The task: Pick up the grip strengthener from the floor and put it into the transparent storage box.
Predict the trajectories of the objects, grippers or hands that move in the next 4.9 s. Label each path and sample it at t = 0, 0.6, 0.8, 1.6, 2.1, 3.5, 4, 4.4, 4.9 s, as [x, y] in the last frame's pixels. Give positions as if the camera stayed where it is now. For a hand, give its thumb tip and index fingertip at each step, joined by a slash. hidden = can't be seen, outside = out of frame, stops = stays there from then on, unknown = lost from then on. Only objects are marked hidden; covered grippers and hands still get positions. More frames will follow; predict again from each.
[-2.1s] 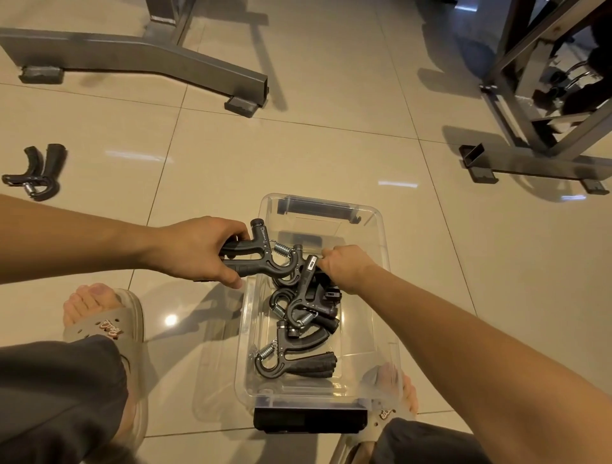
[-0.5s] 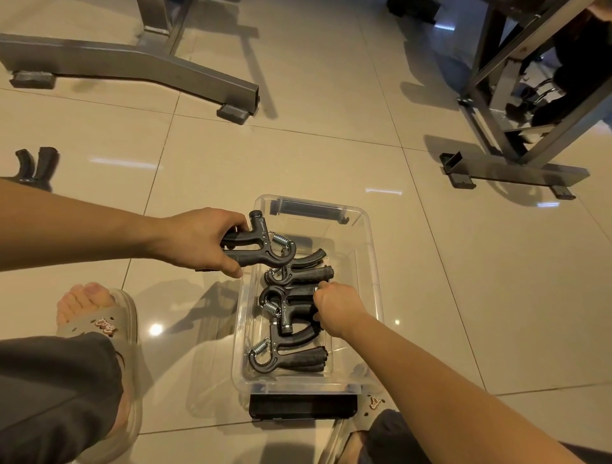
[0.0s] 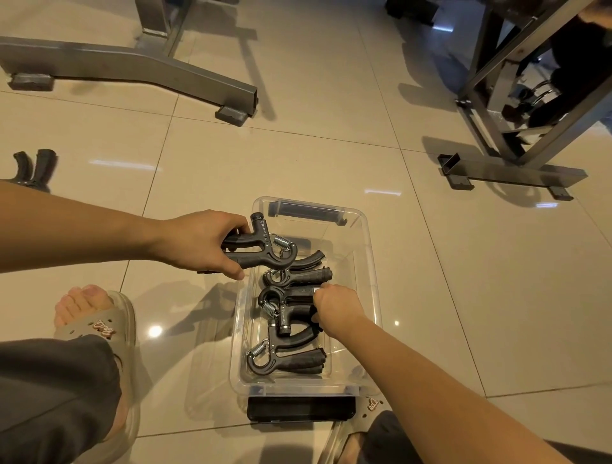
dark grip strengthener: [260, 248] [270, 243] [283, 239] [291, 245] [311, 235] [300, 261] [289, 270] [289, 269] [293, 272]
left hand: [246, 275]/[247, 244] [260, 273]/[258, 238] [277, 272]/[271, 234] [273, 232]/[265, 227] [288, 241]/[289, 218] [265, 255]/[276, 204] [255, 262]/[266, 204] [246, 247]/[256, 205] outside
right hand: [315, 312]/[319, 299] [298, 257]/[297, 273] [317, 237]/[305, 252] [301, 240]/[308, 229] [320, 227]/[316, 228] [309, 272]/[312, 239] [297, 275]/[299, 249] [297, 259]/[301, 238] [145, 167]/[164, 161]

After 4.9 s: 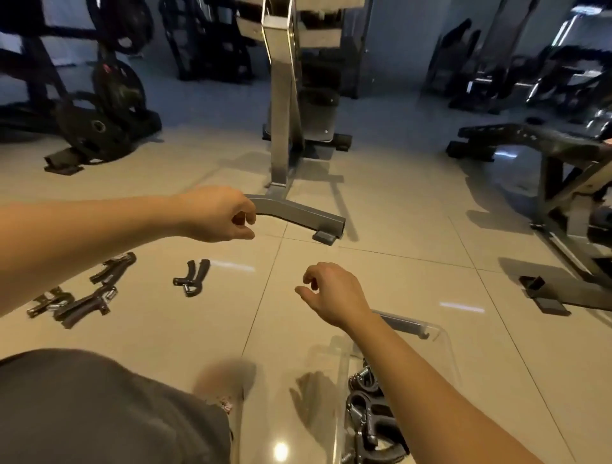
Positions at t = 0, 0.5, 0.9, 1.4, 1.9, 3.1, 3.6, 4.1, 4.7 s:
dark grip strengthener: [193, 278] [193, 278] [193, 278] [190, 281] [199, 293] [393, 316] [407, 353] [375, 446] [362, 455]
dark grip strengthener: [86, 306] [86, 306] [86, 306] [101, 300] [132, 299] [317, 317] [345, 340] [339, 373] [339, 372]
left hand: [254, 236]/[251, 225] [110, 249]/[107, 239] [85, 294]/[79, 277] [100, 315]/[92, 303] [130, 308]/[125, 296] [309, 326]/[313, 306] [336, 348]/[337, 324] [334, 388]/[338, 361] [335, 386]/[338, 357]
right hand: [296, 284]/[304, 280] [186, 269]/[188, 259] [179, 267]/[177, 257] [199, 273]/[185, 265] [202, 299]/[206, 281] [392, 332]/[408, 315] [406, 370]/[415, 343] outside/[381, 425] outside/[367, 433]

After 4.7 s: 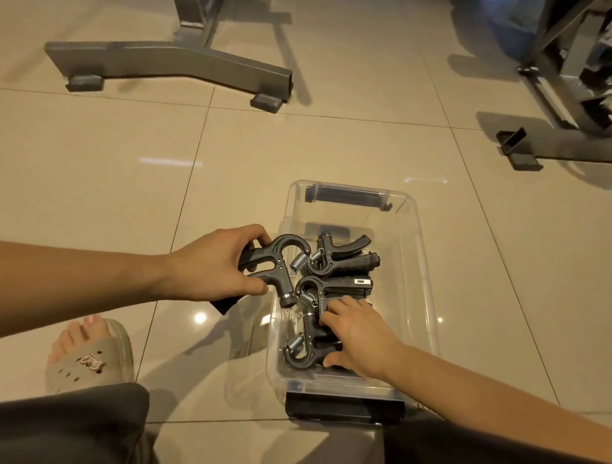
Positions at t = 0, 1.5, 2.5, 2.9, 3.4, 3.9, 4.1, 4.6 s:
dark grip strengthener: [314, 342] [328, 342] [328, 342] hidden hidden hidden hidden hidden
dark grip strengthener: [272, 269] [336, 265] [334, 260] [321, 336] [316, 342] [318, 352] stops
left hand: [270, 285]/[272, 249] [303, 237]/[319, 214] [318, 277]/[305, 260] [291, 333]/[296, 243] [291, 336]/[295, 246] [280, 317]/[281, 247] [262, 273]/[252, 239] outside
right hand: [320, 360]/[320, 320] [360, 220]/[343, 232] [346, 292]/[339, 252] [341, 353]/[330, 311] [328, 360]/[322, 322] [333, 314]/[332, 292] [316, 272]/[318, 253] outside

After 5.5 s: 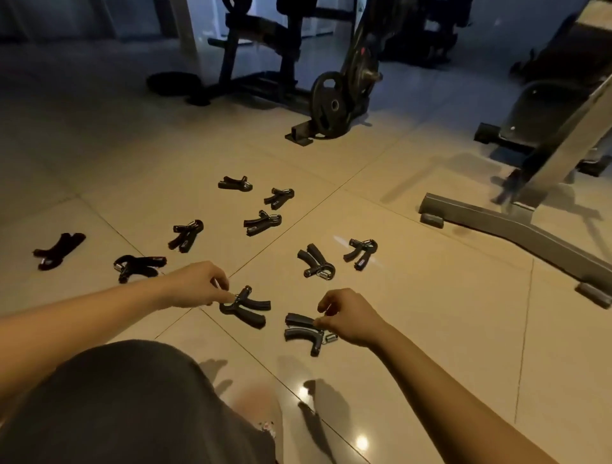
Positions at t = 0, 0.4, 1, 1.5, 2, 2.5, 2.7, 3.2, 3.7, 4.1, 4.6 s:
dark grip strengthener: [310, 333] [300, 324] [321, 307] [317, 313] [412, 316] outside outside outside outside outside outside
dark grip strengthener: [245, 306] [244, 302] [265, 288] [282, 296] [356, 283] outside outside outside outside outside outside
left hand: [236, 299]/[230, 292] [256, 308]/[242, 313] [270, 298]/[253, 288] [285, 304]/[274, 290] [363, 301]/[354, 273] outside outside outside outside outside outside
right hand: [312, 320]/[318, 310] [298, 328]/[310, 308] [294, 313]/[303, 307] [308, 334]/[322, 309] [417, 355]/[430, 324] outside outside outside outside outside outside

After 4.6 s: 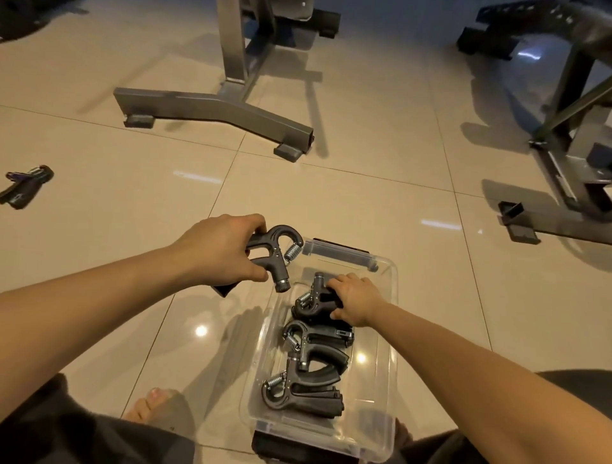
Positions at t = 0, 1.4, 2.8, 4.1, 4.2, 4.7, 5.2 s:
dark grip strengthener: [271, 255] [279, 246] [340, 283] [318, 287] [320, 297] [309, 337] [306, 341]
left hand: [271, 270]/[264, 234] [284, 267]/[271, 230] [294, 271]/[305, 250] [276, 282]/[281, 262] [277, 322]/[283, 267] [264, 351]/[288, 268] [264, 352]/[289, 269]
right hand: [330, 312]/[328, 283] [314, 243]/[318, 229] [336, 240]/[330, 233] [327, 299]/[337, 266] [329, 310]/[342, 283] [325, 347]/[329, 318] [323, 350]/[323, 326]

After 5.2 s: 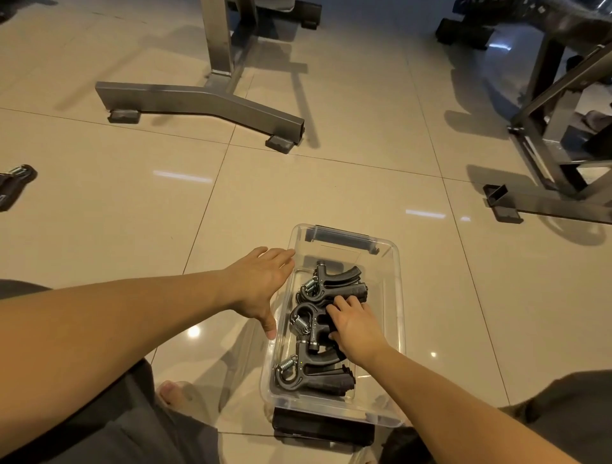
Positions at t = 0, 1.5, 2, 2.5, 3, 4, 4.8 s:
dark grip strengthener: [314, 324] hidden hidden hidden hidden hidden [273, 392]
dark grip strengthener: hidden hidden outside outside outside outside [14, 191]
dark grip strengthener with counter: [15, 185] [15, 185] [15, 185] [15, 185] [8, 180] outside [148, 158]
left hand: [280, 335]/[296, 255] outside outside outside outside outside [15, 228]/outside
right hand: [331, 332]/[330, 310] [67, 247]/[95, 215] outside outside outside/[29, 168] outside [174, 203]/[164, 139]

